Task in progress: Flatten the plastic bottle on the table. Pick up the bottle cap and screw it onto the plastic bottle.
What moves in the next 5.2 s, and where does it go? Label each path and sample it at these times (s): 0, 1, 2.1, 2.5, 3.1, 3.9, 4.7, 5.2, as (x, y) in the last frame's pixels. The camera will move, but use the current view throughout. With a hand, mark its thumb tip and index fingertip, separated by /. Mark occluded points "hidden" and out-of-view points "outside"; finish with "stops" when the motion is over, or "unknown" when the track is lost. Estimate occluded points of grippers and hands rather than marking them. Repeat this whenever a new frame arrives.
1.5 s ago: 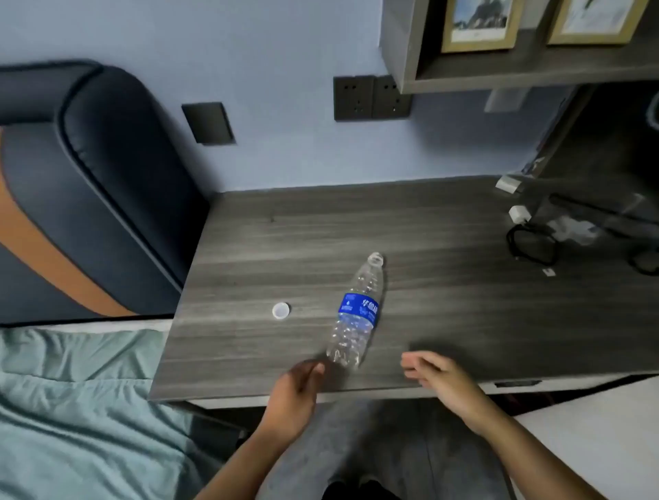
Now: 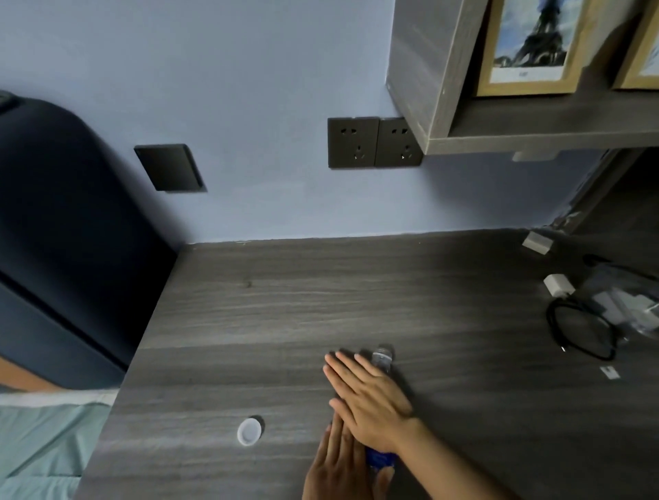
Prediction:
clear plastic bottle with blue label: (379, 454) (375, 456) (374, 448) (378, 452) (389, 464) (338, 433) (401, 495) outside
white bottle cap: (249, 431) (249, 431) (249, 431) (258, 430) (281, 406) (293, 428) (301, 427) (303, 448)
left hand: (371, 438)/(357, 431) (377, 457)/(354, 404) (390, 468)/(359, 419) (265, 437)/(260, 393) (292, 410)/(286, 405) (305, 409)/(307, 427) (301, 439)/(309, 421) (307, 452)/(311, 445)
right hand: (330, 403)/(328, 378) (344, 395)/(331, 371) (354, 388)/(357, 379) (347, 393)/(351, 380) (339, 408)/(343, 409) (335, 420)/(332, 420) (337, 445)/(339, 441) (340, 452)/(342, 448)

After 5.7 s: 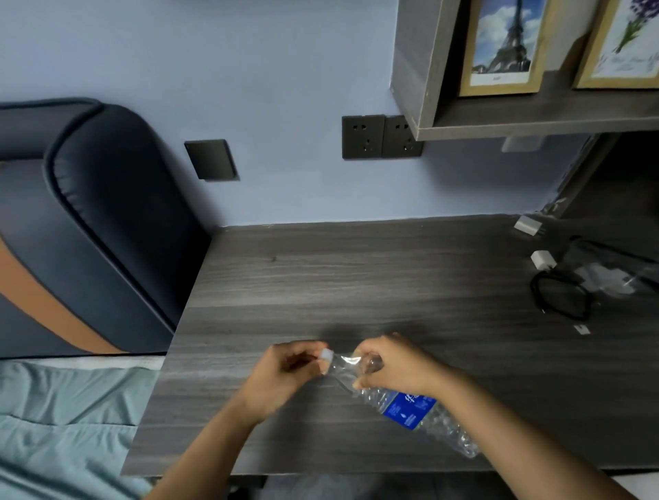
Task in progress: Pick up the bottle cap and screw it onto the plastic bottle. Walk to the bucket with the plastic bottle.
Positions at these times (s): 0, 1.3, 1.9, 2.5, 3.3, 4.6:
clear plastic bottle with blue label: (408, 407) outside outside outside outside hidden
white bottle cap: (325, 359) outside outside outside outside hidden
left hand: (327, 360)/(332, 353) outside outside outside outside unknown
right hand: (351, 386)/(348, 361) outside outside outside outside unknown

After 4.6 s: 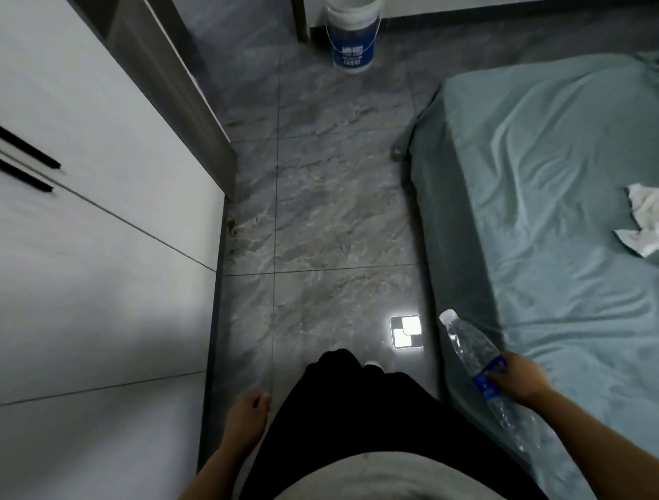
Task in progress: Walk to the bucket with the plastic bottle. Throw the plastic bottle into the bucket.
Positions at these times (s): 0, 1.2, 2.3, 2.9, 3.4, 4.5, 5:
clear plastic bottle with blue label: (490, 379) (471, 192) (446, 65) (428, 20) outside outside outside
white bottle cap: (448, 318) (441, 158) (422, 49) (406, 13) outside outside outside
left hand: (265, 396)/(271, 415) (291, 197)/(299, 198) (296, 58)/(302, 60) (293, 6)/(297, 9) outside outside outside
right hand: (491, 378)/(499, 377) (472, 189)/(475, 192) (446, 62)/(447, 66) (425, 19)/(429, 21) outside outside outside

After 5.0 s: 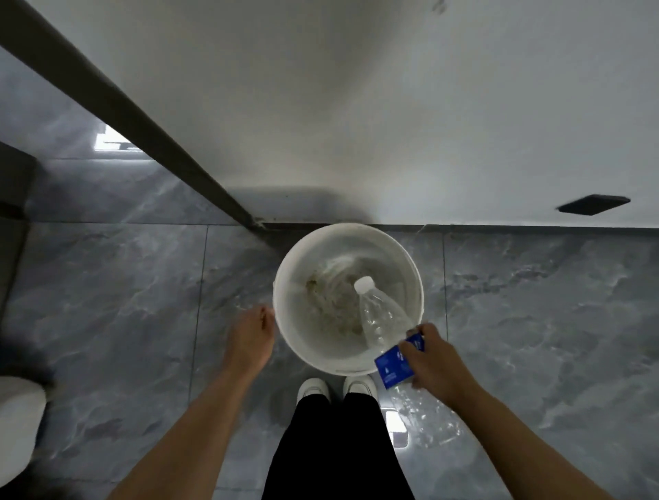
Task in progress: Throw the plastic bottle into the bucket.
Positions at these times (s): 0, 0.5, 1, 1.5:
clear plastic bottle with blue label: (399, 361) (347, 312) (338, 309) (332, 303)
white bottle cap: (364, 286) (331, 265) hidden hidden
left hand: (266, 308)/(269, 321) (283, 280)/(282, 269) stops
right hand: (399, 339)/(405, 337) (352, 298)/(353, 300) (341, 301)/(344, 303) (333, 300)/(343, 299)

